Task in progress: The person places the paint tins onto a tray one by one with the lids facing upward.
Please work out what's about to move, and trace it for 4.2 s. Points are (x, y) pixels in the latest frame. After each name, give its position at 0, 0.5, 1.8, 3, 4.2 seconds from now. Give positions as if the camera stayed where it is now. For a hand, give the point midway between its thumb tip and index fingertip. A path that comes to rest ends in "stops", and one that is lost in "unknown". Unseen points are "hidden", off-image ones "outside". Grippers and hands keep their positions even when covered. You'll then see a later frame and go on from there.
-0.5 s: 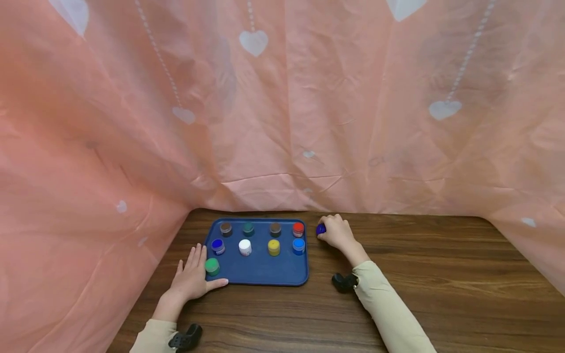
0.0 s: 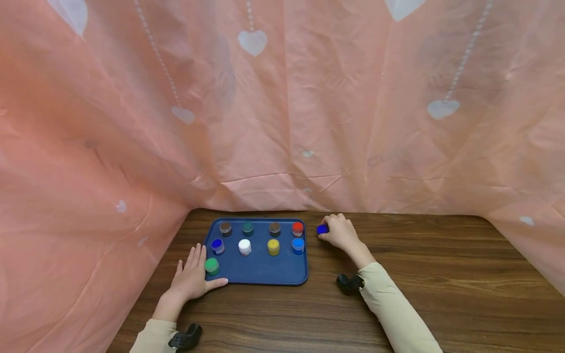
small paint tin with dark blue lid: (322, 230) (313, 228) (259, 258) (244, 265) (242, 265)
right hand: (326, 231) (316, 229) (263, 259) (246, 266) (289, 257)

